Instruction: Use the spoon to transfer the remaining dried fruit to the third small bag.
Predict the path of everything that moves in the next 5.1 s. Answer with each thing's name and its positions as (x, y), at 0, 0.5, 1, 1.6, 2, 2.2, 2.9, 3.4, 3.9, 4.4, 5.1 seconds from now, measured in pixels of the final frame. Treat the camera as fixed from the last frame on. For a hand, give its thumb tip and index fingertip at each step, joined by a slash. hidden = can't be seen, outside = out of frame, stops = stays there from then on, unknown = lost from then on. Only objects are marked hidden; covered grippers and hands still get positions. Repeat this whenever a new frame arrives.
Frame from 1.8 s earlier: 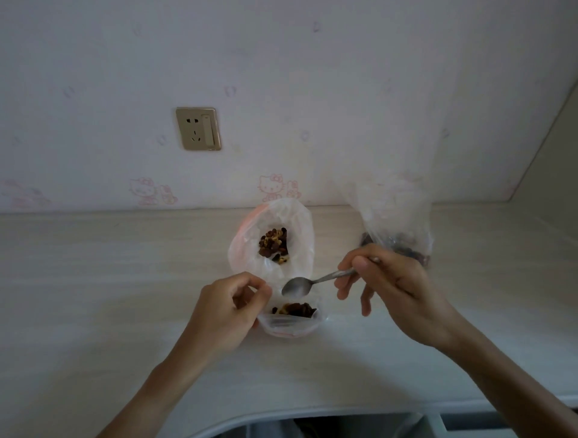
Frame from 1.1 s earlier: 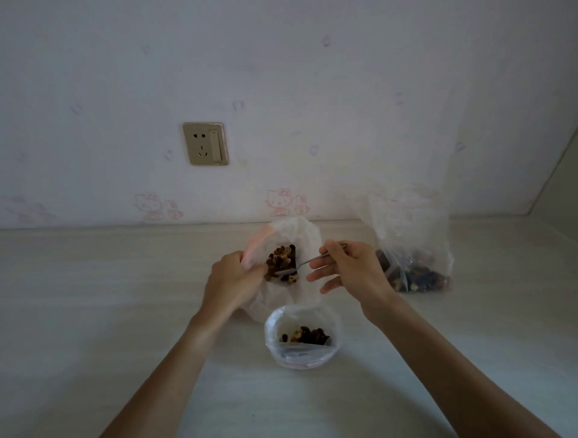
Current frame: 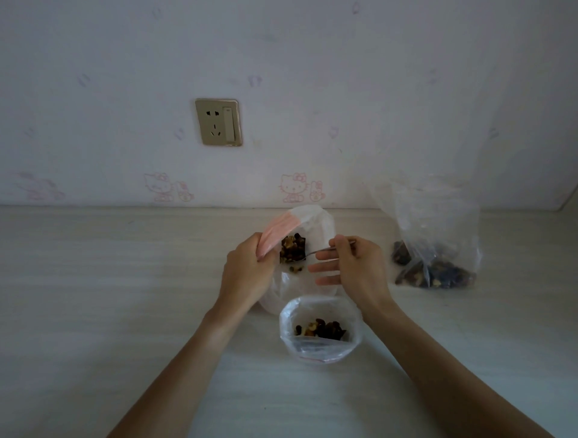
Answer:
metal spoon: (316, 252) (319, 252) (329, 247) (347, 266) (367, 312) (372, 313) (335, 258) (322, 261) (309, 245) (313, 249) (324, 245)
white and pink plastic bag: (295, 256) (294, 256) (288, 257) (288, 258) (288, 258) (288, 258) (288, 258) (286, 261) stops
left hand: (273, 243)/(276, 252) (270, 240)/(274, 244) (267, 235)/(269, 239) (275, 275)/(269, 280) (290, 304)/(295, 321) (285, 303)/(290, 319) (267, 237)/(255, 230) (284, 282)/(254, 249) (298, 296)/(265, 247) (260, 242)/(268, 244) (266, 240)/(260, 232)
right hand: (339, 238)/(326, 248) (342, 243)/(329, 248) (356, 234)/(340, 244) (392, 245)/(372, 258) (410, 293)/(384, 300) (411, 309)/(385, 311) (366, 237)/(351, 253) (348, 239)/(337, 255) (323, 235)/(314, 241) (330, 241)/(320, 245) (353, 229)/(338, 240)

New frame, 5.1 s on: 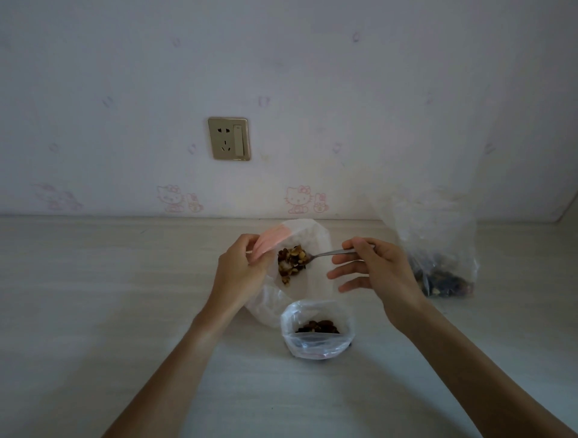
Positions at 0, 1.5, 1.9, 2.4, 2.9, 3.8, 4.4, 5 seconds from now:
metal spoon: (328, 254) (364, 280) (331, 266) (331, 252) (328, 252) (330, 258) (321, 258) (330, 251)
white and pink plastic bag: (290, 267) (297, 269) (297, 269) (300, 265) (299, 266) (300, 265) stops
left hand: (273, 249)/(267, 241) (293, 277)/(282, 286) (304, 257)/(304, 205) (294, 223)/(282, 226) (278, 235)/(275, 249) (279, 231)/(287, 237) (281, 230)/(288, 232) (286, 231)/(277, 216)
right hand: (356, 239)/(342, 249) (408, 259)/(387, 271) (350, 247)/(341, 258) (338, 237)/(334, 247) (344, 239)/(335, 248) (353, 237)/(341, 250) (337, 248)/(328, 255) (359, 238)/(342, 249)

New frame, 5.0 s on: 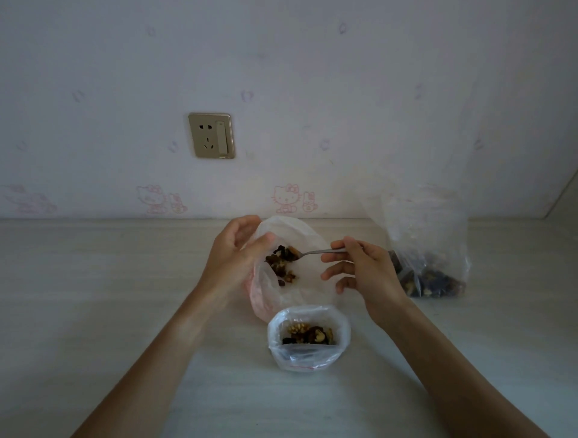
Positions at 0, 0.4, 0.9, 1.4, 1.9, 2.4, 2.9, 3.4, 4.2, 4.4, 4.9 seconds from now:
metal spoon: (318, 252) (338, 264) (362, 316) (351, 283) (322, 277) (315, 268) (315, 261) (320, 262) (305, 260) (308, 259) (327, 255)
left hand: (272, 233)/(262, 217) (265, 269)/(266, 263) (279, 308)/(282, 320) (264, 283)/(249, 305) (271, 275)/(254, 259) (265, 282)/(264, 262) (269, 280)/(245, 274) (259, 283)/(254, 270) (264, 285)/(266, 255) (266, 280)/(268, 248) (261, 240)/(247, 233)
right hand: (348, 238)/(331, 250) (382, 241)/(361, 258) (392, 293)/(376, 306) (396, 257)/(374, 276) (345, 249)/(335, 269) (344, 243)/(333, 261) (334, 235)/(326, 251) (348, 243)/(334, 258) (323, 245)/(311, 257) (331, 246)/(318, 258) (364, 233)/(345, 250)

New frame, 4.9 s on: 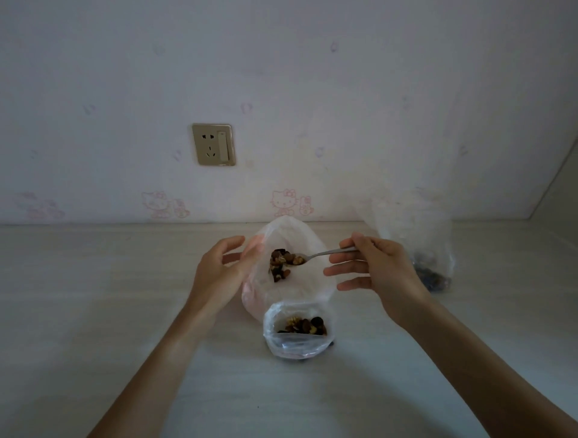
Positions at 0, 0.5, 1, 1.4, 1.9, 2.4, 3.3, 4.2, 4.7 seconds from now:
metal spoon: (322, 254) (335, 301) (321, 315) (322, 271) (304, 275) (301, 264) (305, 258) (332, 295) (314, 312)
left hand: (261, 241)/(247, 235) (275, 305)/(274, 320) (270, 311)/(274, 317) (257, 273)/(230, 274) (268, 287)/(261, 277) (291, 281)/(271, 260) (254, 251)/(257, 249) (274, 308)/(271, 322) (267, 300)/(269, 316)
right hand: (355, 233)/(339, 249) (369, 267)/(350, 289) (347, 297)/(330, 306) (358, 248)/(340, 264) (324, 255)/(317, 270) (316, 255)/(311, 261) (321, 253)/(314, 255) (362, 278)/(349, 286) (342, 311)/(321, 310)

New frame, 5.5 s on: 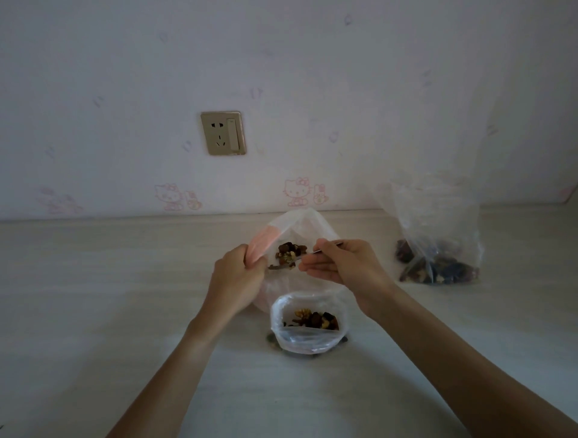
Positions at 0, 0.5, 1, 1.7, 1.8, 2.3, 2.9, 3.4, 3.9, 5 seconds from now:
metal spoon: (314, 253) (316, 252) (308, 249) (333, 243) (337, 242) (356, 288) (359, 310) (355, 268) (327, 271) (323, 259)
left hand: (260, 255)/(262, 266) (263, 250)/(263, 255) (259, 249)/(262, 254) (279, 247)/(250, 227) (272, 249)/(249, 228) (290, 299)/(287, 311) (285, 295)/(291, 304) (271, 268)/(254, 278) (290, 280)/(262, 260) (294, 292)/(260, 261)
right hand: (320, 240)/(310, 253) (327, 245)/(320, 249) (318, 243)/(314, 243) (355, 233)/(344, 239) (362, 229)/(349, 236) (389, 266)/(371, 279) (376, 318)/(364, 310) (388, 251)/(372, 261) (346, 251)/(336, 265) (339, 241)/(330, 255)

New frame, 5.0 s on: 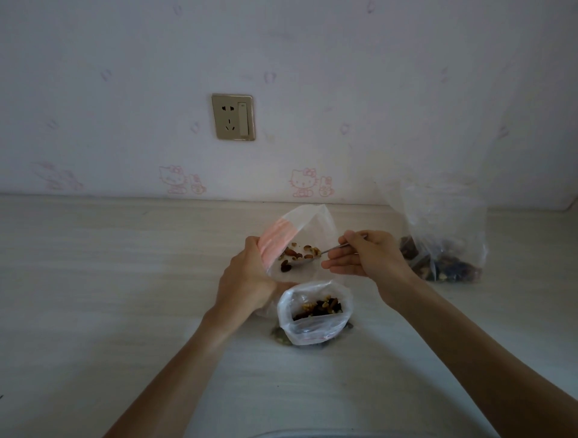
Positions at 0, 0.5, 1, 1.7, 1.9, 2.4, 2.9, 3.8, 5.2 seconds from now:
metal spoon: (329, 250) (327, 255) (311, 241) (300, 239) (312, 241) (350, 243) (361, 286) (339, 245) (325, 243)
left hand: (297, 282)/(265, 248) (306, 284)/(267, 248) (299, 282)/(268, 249) (251, 233)/(256, 242) (255, 233)/(263, 237) (282, 246)/(257, 227) (292, 290)/(289, 306) (289, 231)/(271, 244) (280, 220)/(287, 222)
right hand: (346, 233)/(336, 246) (337, 240)/(328, 253) (322, 232)/(314, 241) (316, 234)/(310, 239) (332, 235)/(325, 240) (380, 233)/(369, 243) (390, 276)/(378, 281) (360, 224)/(349, 238) (339, 236)/(331, 239)

